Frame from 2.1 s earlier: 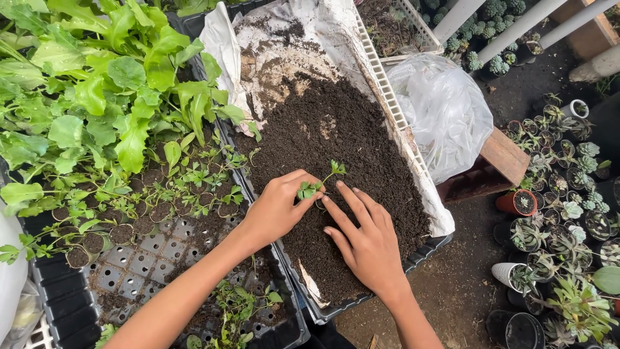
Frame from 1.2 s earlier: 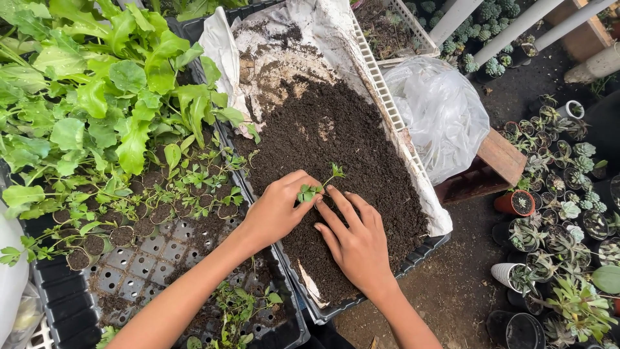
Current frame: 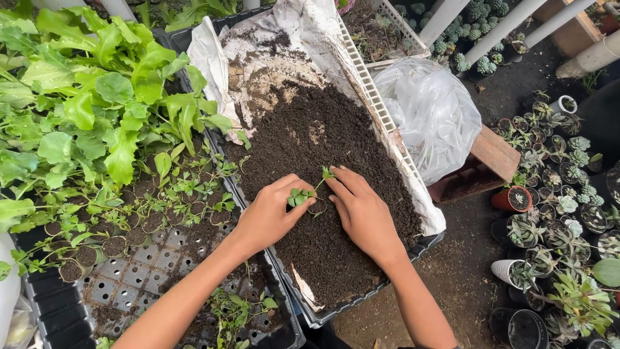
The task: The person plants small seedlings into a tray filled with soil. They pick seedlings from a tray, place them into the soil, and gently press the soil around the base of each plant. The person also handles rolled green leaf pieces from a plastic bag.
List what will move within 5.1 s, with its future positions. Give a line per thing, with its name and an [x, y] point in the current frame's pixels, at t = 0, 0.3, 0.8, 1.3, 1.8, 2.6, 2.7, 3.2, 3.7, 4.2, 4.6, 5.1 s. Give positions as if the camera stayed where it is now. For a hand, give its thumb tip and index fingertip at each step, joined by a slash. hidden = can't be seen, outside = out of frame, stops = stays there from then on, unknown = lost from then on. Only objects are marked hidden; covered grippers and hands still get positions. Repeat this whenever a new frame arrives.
right hand: [335, 195]/[326, 179] [337, 199]/[324, 190] [333, 204]/[321, 193] [323, 208]/[315, 191] [330, 230]/[311, 204] [323, 227]/[317, 202] [322, 227]/[316, 201] [303, 241]/[310, 206] [310, 231]/[316, 203] [314, 232]/[320, 205] [328, 222]/[329, 190] [336, 205]/[329, 199]

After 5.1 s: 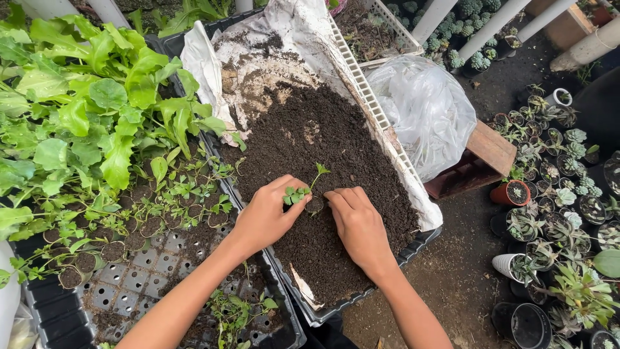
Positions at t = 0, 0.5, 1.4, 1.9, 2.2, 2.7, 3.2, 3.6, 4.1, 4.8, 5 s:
right hand: [332, 203]/[326, 197] [330, 201]/[318, 188] [325, 222]/[324, 210] [324, 206]/[318, 194] [328, 212]/[321, 188] [314, 230]/[314, 199] [311, 234]/[309, 205] [323, 224]/[325, 194] [328, 207]/[321, 199] [327, 216]/[327, 191] [319, 232]/[322, 200]

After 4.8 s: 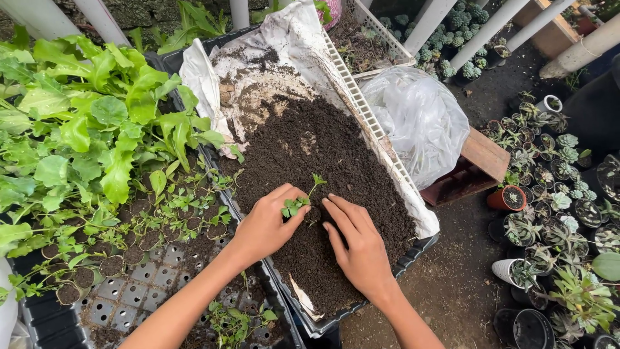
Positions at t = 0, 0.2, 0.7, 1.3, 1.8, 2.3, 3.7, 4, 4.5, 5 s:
left hand: [308, 208]/[309, 205] [307, 208]/[307, 205] [306, 206]/[308, 204] [306, 205]/[309, 205] [308, 206]/[309, 204] [305, 211]/[311, 208] [307, 205]/[308, 201] [306, 205]/[308, 202] [299, 207]/[305, 194] [260, 234]/[263, 221]
right hand: [325, 225]/[324, 200] [317, 241]/[319, 209] [309, 245]/[310, 214] [306, 244]/[305, 214] [321, 233]/[323, 199] [330, 216]/[324, 211] [309, 239]/[310, 210] [310, 237]/[309, 211] [314, 227]/[310, 205] [311, 225]/[313, 207]

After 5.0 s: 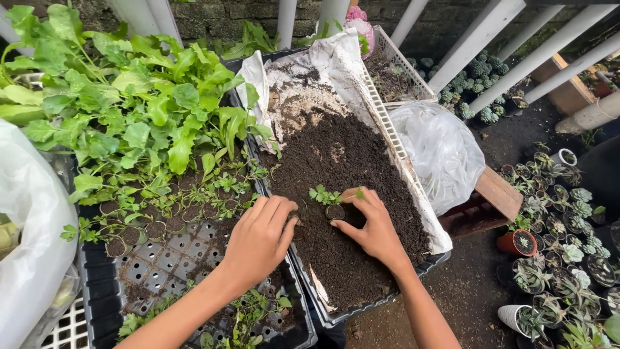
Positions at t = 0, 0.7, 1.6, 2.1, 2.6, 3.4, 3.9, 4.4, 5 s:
seedling in small rolled-leaf pot: [334, 207] [241, 219] [207, 253] [190, 255] [197, 247] [206, 239] [218, 230] [228, 221] [227, 217]
left hand: [292, 219]/[296, 209] [238, 245]/[237, 221] [226, 273]/[220, 263] [198, 275]/[190, 258] [203, 266]/[196, 249] [210, 258]/[200, 241] [222, 246]/[220, 225] [229, 238]/[225, 220] [227, 232]/[222, 216]
right hand: [335, 222]/[339, 206] [245, 238]/[243, 210] [215, 271]/[216, 247] [220, 282]/[217, 261] [217, 261]/[216, 225] [259, 256]/[223, 230] [233, 261]/[228, 244] [236, 252]/[238, 231] [237, 254]/[240, 227]

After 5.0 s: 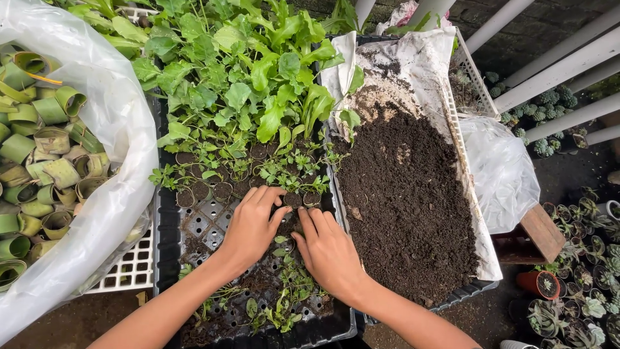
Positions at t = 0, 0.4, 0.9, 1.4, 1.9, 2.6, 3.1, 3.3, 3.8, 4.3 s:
seedling in small rolled-leaf pot: [291, 196] [292, 196] [270, 198] hidden hidden hidden hidden hidden hidden hidden
rolled green leaf ring: hidden hidden hidden hidden hidden [70, 216] [221, 229] [249, 238] [332, 235] [387, 250]
left hand: [286, 210]/[284, 193] [287, 209]/[284, 193] [263, 227]/[266, 211] [58, 233]/[68, 224] outside [54, 246]/[44, 227] [199, 242]/[213, 232] [245, 247]/[243, 241] [333, 248]/[322, 242] [387, 251]/[379, 249]
right hand: [294, 234]/[302, 208] [294, 237]/[299, 210] [282, 272]/[277, 250] [137, 237]/[124, 230] [24, 236]/[3, 215] [83, 228]/[81, 214] [232, 232]/[229, 210] [266, 249]/[259, 229] [338, 249]/[335, 230] [388, 260]/[387, 239]

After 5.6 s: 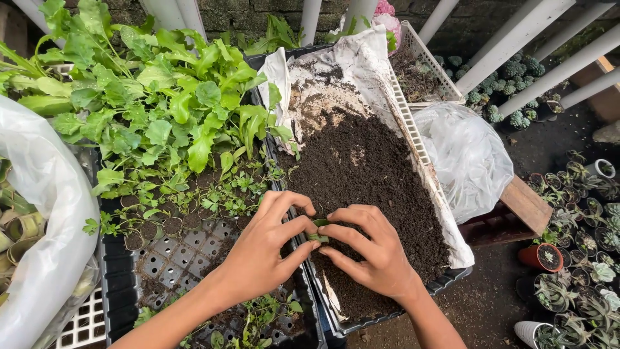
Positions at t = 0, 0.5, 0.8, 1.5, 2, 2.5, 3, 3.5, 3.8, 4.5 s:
rolled green leaf ring: [319, 231] [336, 221] [336, 224] [349, 211] [354, 209] [354, 211] [347, 210] [353, 212] stops
left hand: [317, 242]/[311, 238] [311, 222]/[327, 219] [318, 220]/[327, 219] [332, 208]/[339, 211] [339, 208]/[348, 211] [343, 213]/[348, 210] [306, 228]/[327, 219] [232, 282]/[238, 279] [206, 303]/[214, 298] [179, 336]/[176, 321]
right hand: [321, 250]/[324, 230] [345, 231]/[343, 224] [343, 232]/[341, 228] [356, 218]/[355, 212] [363, 215]/[361, 216] [361, 216]/[360, 214] [346, 226]/[345, 213] [260, 285]/[256, 281] [247, 298]/[250, 294] [210, 317]/[206, 307]

